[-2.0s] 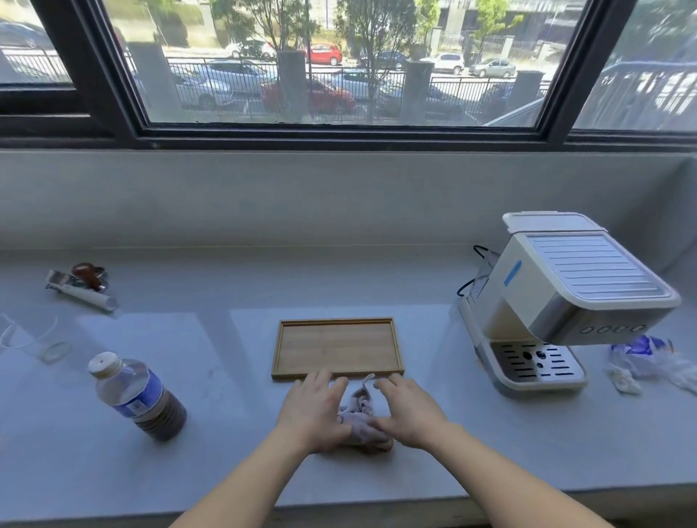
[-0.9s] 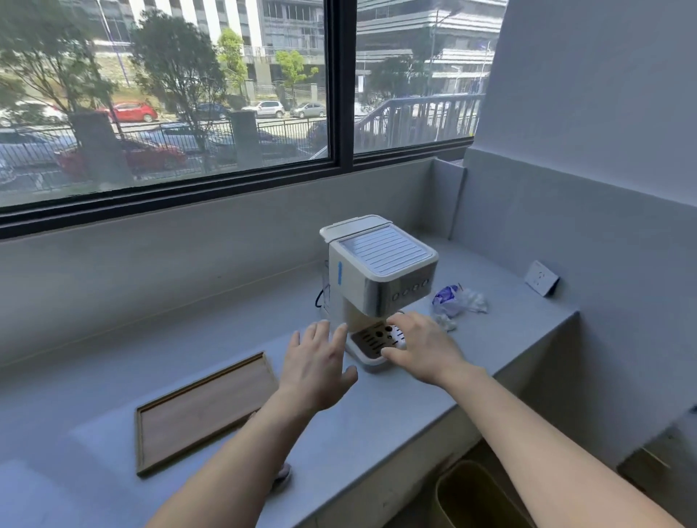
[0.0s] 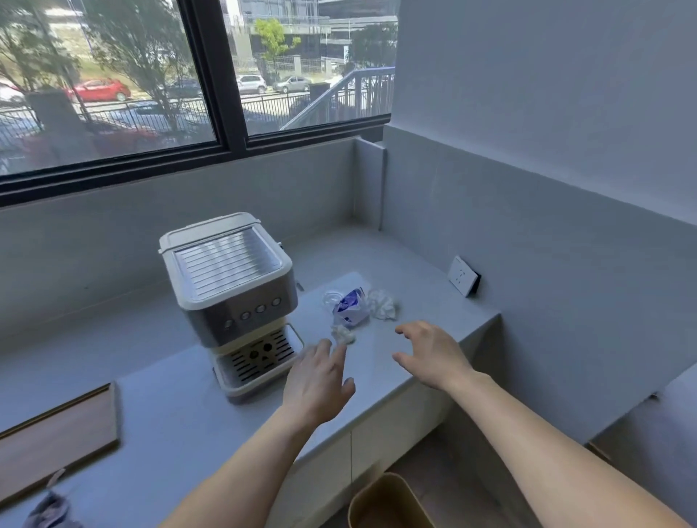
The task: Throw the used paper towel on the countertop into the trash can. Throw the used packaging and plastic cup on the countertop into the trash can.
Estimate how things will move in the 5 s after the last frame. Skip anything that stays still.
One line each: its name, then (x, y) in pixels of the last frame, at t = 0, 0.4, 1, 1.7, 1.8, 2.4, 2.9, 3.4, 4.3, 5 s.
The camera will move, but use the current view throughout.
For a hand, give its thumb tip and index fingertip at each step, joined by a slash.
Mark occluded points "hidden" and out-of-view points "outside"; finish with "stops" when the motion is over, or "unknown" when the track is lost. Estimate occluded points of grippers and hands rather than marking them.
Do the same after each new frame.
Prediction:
small crumpled paper towel: (343, 335) (343, 335) (349, 346) (374, 371) (374, 378) (387, 510) outside outside outside hidden
large crumpled paper towel: (381, 306) (381, 306) (385, 317) (397, 335) (398, 342) (413, 485) outside outside outside hidden
left hand: (350, 376)/(342, 350) (352, 334)/(350, 322) (348, 343)/(347, 348) (383, 368)/(382, 373) (385, 375)/(384, 380) (390, 510)/(392, 510) outside outside (405, 486)/(393, 469) (369, 379)/(359, 366)
right hand: (395, 351)/(397, 326) (391, 317)/(393, 308) (397, 314)/(395, 315) (425, 333)/(420, 334) (426, 341)/(420, 341) (433, 486)/(428, 487) outside outside/(407, 520) (427, 463)/(414, 441) (400, 356)/(391, 343)

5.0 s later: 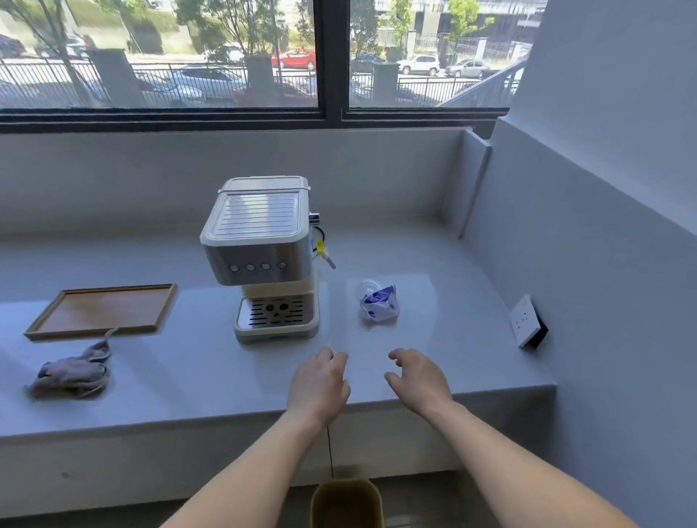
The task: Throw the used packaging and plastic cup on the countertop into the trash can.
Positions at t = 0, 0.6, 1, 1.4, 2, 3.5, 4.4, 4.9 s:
blue and white plastic packaging: (379, 304) (379, 304) (391, 303) (410, 302) (426, 312) (370, 396) outside outside
clear plastic cup lid: (369, 288) (369, 288) (369, 288) (369, 288) (391, 312) (313, 371) outside outside
left hand: (341, 376)/(341, 360) (354, 286)/(348, 281) (366, 277)/(351, 275) (361, 293)/(363, 284) (396, 323)/(385, 303) (318, 382)/(317, 359) outside outside
right hand: (389, 371)/(391, 354) (387, 289)/(397, 275) (399, 295)/(395, 292) (418, 293)/(414, 287) (435, 301)/(429, 297) (382, 375)/(374, 364) (368, 527)/(359, 515) (364, 527)/(362, 524)

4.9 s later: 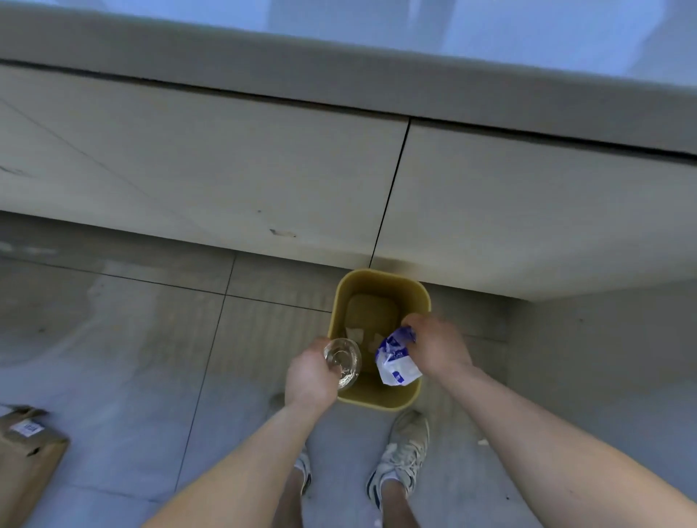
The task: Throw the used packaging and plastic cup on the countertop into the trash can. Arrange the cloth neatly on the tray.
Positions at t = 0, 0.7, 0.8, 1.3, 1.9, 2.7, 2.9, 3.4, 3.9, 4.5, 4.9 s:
blue and white plastic packaging: (397, 358) (388, 321) (381, 319) (377, 340) (377, 340) hidden hidden hidden hidden hidden hidden
left hand: (332, 365)/(331, 342) (352, 352)/(339, 318) (348, 353)/(337, 319) (350, 348)/(343, 315) (339, 340)/(327, 303) unknown
right hand: (405, 333)/(403, 329) (394, 315)/(393, 306) (393, 316)/(392, 306) (395, 319)/(394, 307) (397, 325)/(393, 301) unknown

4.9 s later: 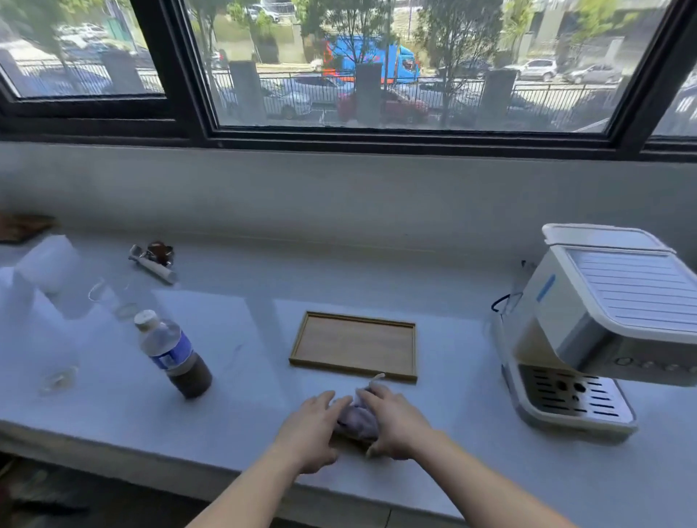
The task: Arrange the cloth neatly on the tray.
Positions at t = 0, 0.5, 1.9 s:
grey-purple cloth: (356, 420) (354, 419) (370, 341)
left hand: (332, 451)/(346, 395) (324, 412)/(330, 409) (342, 336)/(356, 331)
right hand: (368, 454)/(360, 387) (372, 422)/(364, 409) (385, 341)/(376, 329)

